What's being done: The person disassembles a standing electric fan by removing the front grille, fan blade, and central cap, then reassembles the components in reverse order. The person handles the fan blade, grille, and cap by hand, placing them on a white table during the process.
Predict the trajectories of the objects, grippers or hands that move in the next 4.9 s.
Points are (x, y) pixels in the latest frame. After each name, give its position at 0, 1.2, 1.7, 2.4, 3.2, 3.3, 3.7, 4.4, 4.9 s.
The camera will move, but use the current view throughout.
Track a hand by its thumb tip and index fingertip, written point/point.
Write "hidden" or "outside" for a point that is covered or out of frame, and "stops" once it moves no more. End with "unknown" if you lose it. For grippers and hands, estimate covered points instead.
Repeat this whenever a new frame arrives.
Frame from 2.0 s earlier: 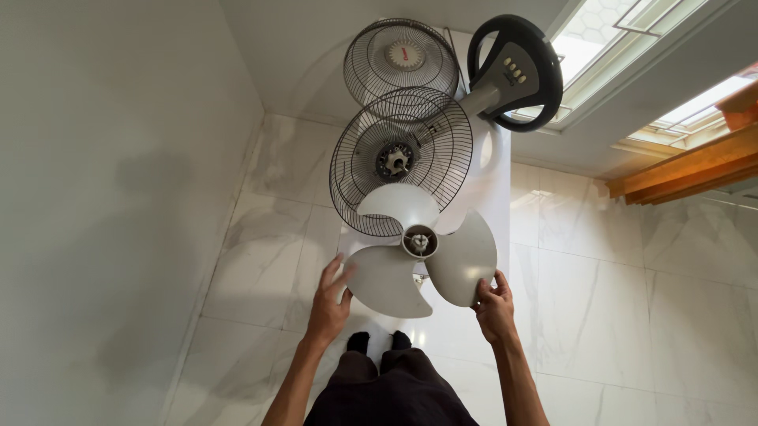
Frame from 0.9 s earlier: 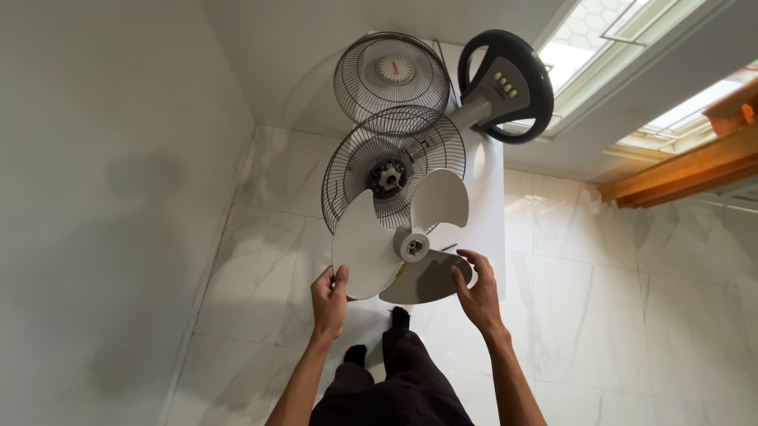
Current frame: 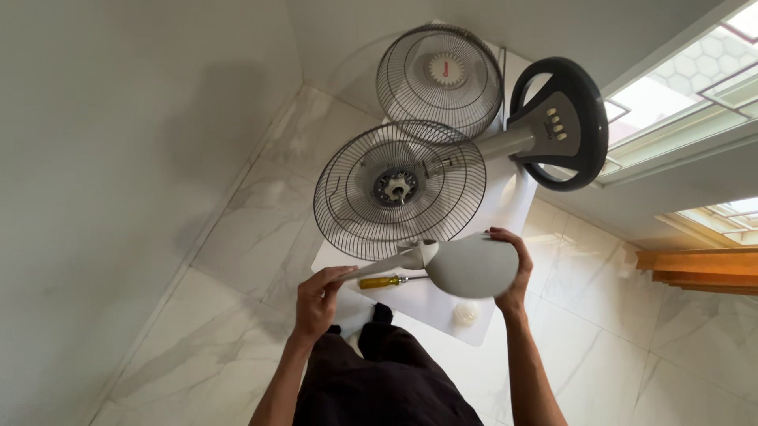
white three-blade fan propeller: (420, 253) (381, 284) (387, 283) (416, 258) (418, 250) (416, 251) (412, 238) (405, 226) (403, 224)
left hand: (340, 279)/(349, 271) (297, 324)/(309, 318) (306, 334)/(319, 325) (349, 302)/(363, 286) (355, 287)/(360, 272) (357, 278)/(357, 270) (356, 257)/(353, 260) (350, 240)/(345, 241) (347, 236)/(344, 242)
right hand: (486, 255)/(490, 236) (448, 319)/(453, 317) (462, 311)/(460, 321) (491, 267)/(494, 276) (486, 250)/(488, 248) (487, 247)/(487, 241) (479, 228)/(482, 220) (462, 203)/(472, 187) (458, 200)/(469, 184)

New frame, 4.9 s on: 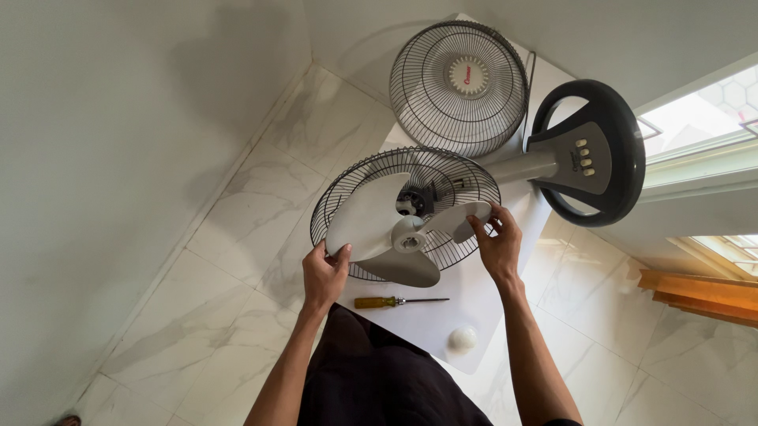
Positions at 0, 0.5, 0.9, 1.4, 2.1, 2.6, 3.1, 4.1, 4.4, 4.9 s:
white three-blade fan propeller: (409, 235) (406, 231) (403, 227) (404, 224) stops
left hand: (349, 246)/(345, 251) (347, 241)/(343, 241) (345, 238)/(341, 239) (347, 234)/(342, 235) (321, 243)/(316, 240) (325, 243)/(314, 219) stops
right hand: (470, 218)/(483, 201) (467, 214)/(481, 198) (464, 211)/(478, 194) (463, 208)/(479, 191) (441, 241)/(451, 232) (416, 246)/(417, 237) (417, 245)/(416, 236) (400, 241)/(414, 217) (404, 247)/(391, 222) (387, 235)/(410, 215)

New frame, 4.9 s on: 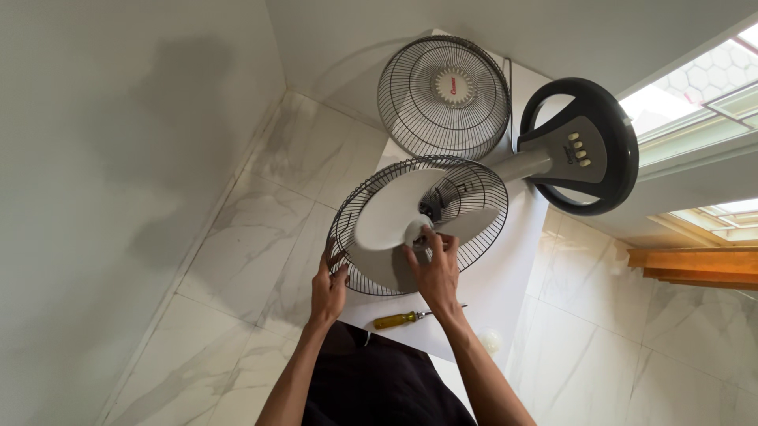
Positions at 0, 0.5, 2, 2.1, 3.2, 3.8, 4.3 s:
right hand: (405, 252)/(424, 229) (416, 236)/(435, 237) (425, 264)/(405, 249) (424, 262)/(407, 245) (421, 238)/(435, 244) (404, 247)/(424, 229) (416, 257)/(406, 237)

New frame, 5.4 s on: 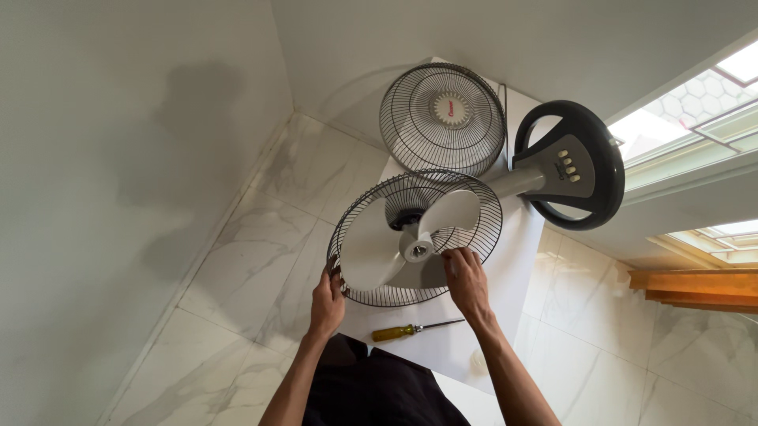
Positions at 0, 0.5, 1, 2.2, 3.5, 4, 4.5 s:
right hand: (446, 261)/(444, 253) (435, 269)/(434, 260) (437, 269)/(436, 261) (453, 250)/(448, 248) (410, 278)/(421, 281) (417, 274)/(425, 275) (420, 275)/(428, 275)

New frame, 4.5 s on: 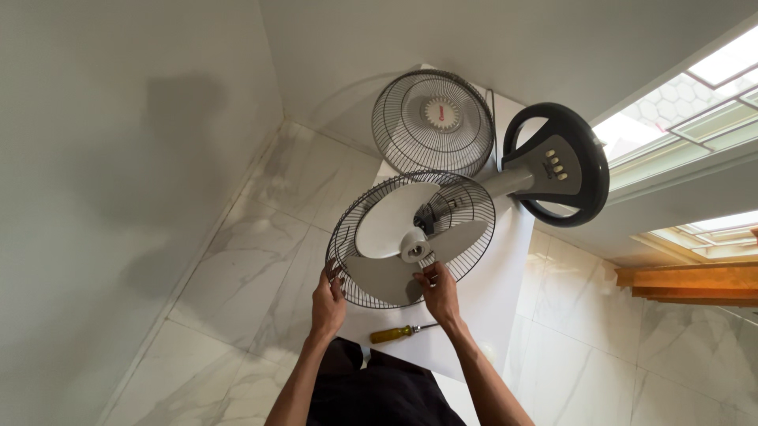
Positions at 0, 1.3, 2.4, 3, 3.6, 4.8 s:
right hand: (418, 274)/(425, 275) (447, 239)/(446, 237) (405, 271)/(415, 275) (397, 273)/(403, 278) (436, 263)/(440, 265) (435, 248)/(433, 240)

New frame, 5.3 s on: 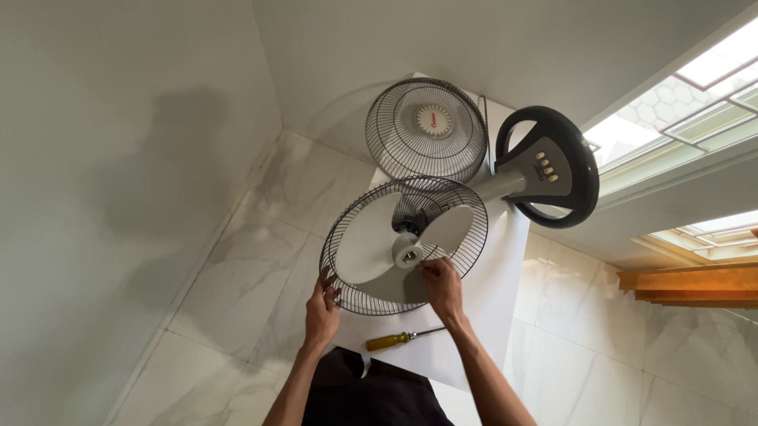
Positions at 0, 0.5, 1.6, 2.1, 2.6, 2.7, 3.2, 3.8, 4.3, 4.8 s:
right hand: (423, 268)/(423, 265) (403, 273)/(408, 277) (434, 255)/(432, 253) (436, 260)/(430, 258) (403, 274)/(410, 278) (399, 274)/(405, 279) (411, 272)/(418, 273) (434, 247)/(430, 246) (435, 265)/(432, 263) (409, 275)/(416, 280)

